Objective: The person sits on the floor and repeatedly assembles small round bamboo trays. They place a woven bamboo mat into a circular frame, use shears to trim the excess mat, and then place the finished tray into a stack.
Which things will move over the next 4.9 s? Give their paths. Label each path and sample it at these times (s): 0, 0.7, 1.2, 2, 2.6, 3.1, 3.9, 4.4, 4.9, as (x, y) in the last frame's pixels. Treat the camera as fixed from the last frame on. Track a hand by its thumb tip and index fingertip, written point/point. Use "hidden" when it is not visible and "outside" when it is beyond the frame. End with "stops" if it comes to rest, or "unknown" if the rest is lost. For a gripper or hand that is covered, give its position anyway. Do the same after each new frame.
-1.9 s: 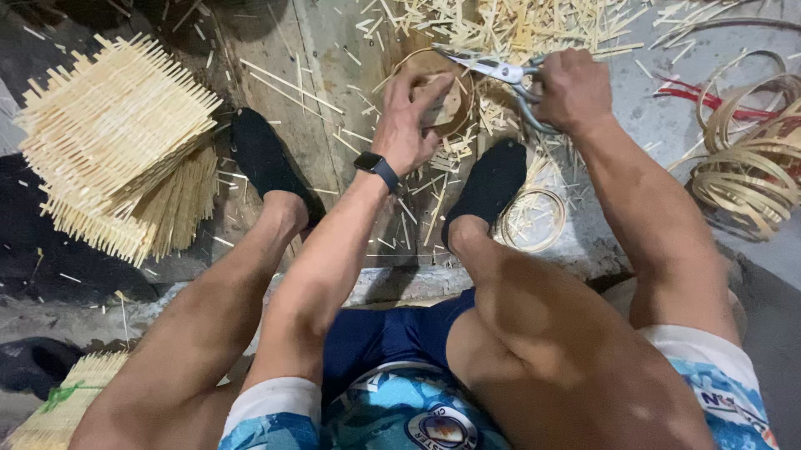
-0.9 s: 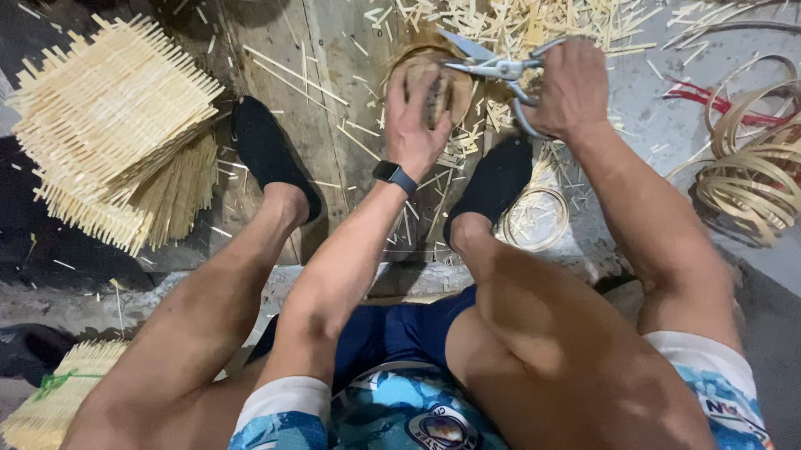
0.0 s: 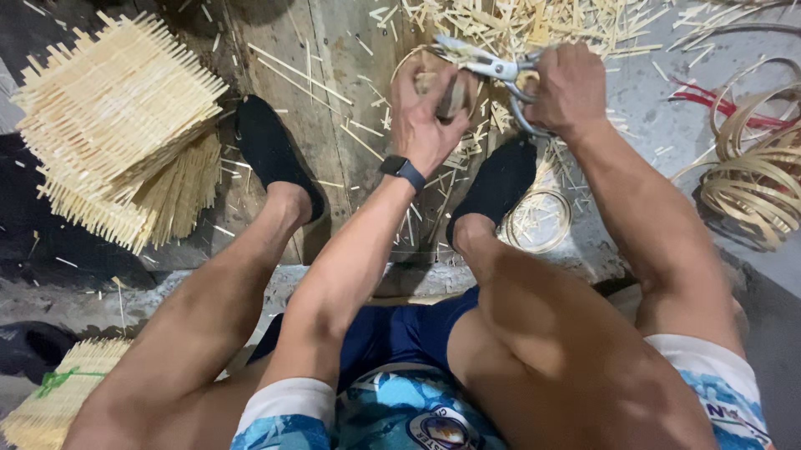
large metal shears: (503, 70) (618, 31) (615, 44) stops
round wooden mold with block handle: (439, 90) (446, 90) (464, 116) (449, 86) (475, 118) (509, 120) (603, 145) (459, 107) (433, 92)
small round bamboo tray: (433, 87) (444, 85) (465, 97) (448, 87) (472, 95) (508, 92) hidden hidden hidden
square woven bamboo mat: (118, 98) (118, 98) (118, 98) (118, 98) (118, 98) (118, 98) (118, 98) (118, 98) (118, 135)
left hand: (460, 112)/(454, 67) (426, 58)/(408, 35) (462, 72)/(463, 61) (422, 117)/(425, 111) (467, 93)/(469, 79) (521, 79)/(522, 74) outside (432, 88)/(423, 61) (178, 105)/(173, 113)
right hand: (534, 90)/(555, 78) (595, 74)/(636, 48) (487, 94)/(490, 87) (487, 106)/(482, 113) (466, 126)/(472, 127) (507, 119)/(515, 135) (623, 149)/(610, 154) (491, 105)/(490, 91) (477, 117)/(469, 127)

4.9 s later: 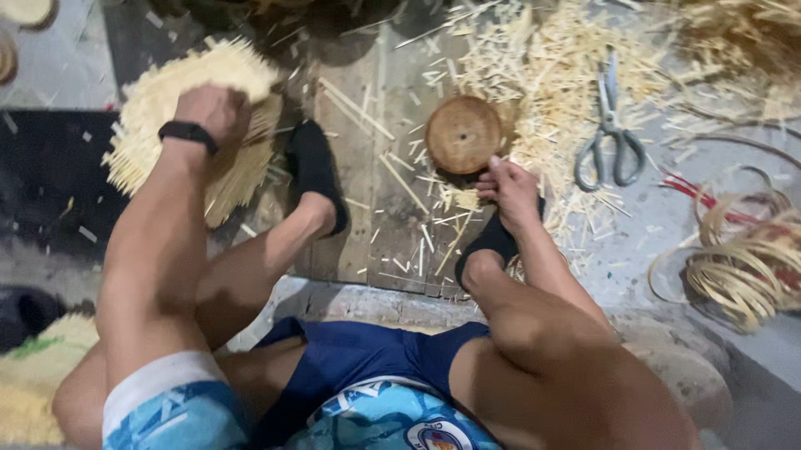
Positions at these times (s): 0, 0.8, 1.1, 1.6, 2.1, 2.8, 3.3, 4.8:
square woven bamboo mat: (200, 110) (286, 89) (285, 88) (293, 85) (465, 133) (482, 135) stops
left hand: (246, 103)/(238, 111) (304, 117)/(306, 102) (283, 97)/(274, 94) (282, 67)/(279, 75) (420, 139)/(402, 121) (399, 120)/(383, 101) (386, 102)/(374, 86) (455, 101)/(473, 115)
right hand: (496, 161)/(488, 169) (495, 166)/(489, 170) (495, 166)/(489, 170) (506, 164)/(497, 167) (496, 149)/(505, 145) (623, 192)/(633, 188) (662, 199)/(664, 198) (578, 136)/(547, 143)

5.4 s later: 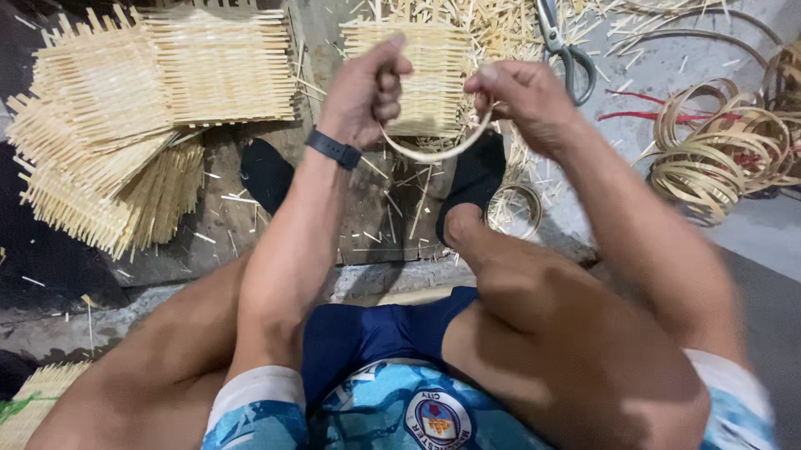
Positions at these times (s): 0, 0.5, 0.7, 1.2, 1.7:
thin bamboo ring frame: (434, 110) (420, 81) (416, 82) stops
left hand: (397, 36)/(401, 65) (378, 68)/(373, 60) (371, 69)/(366, 61) (373, 70)/(366, 62) (374, 77)/(368, 70)
right hand: (477, 72)/(475, 94) (461, 72)/(466, 66) (459, 75)/(466, 71) stops

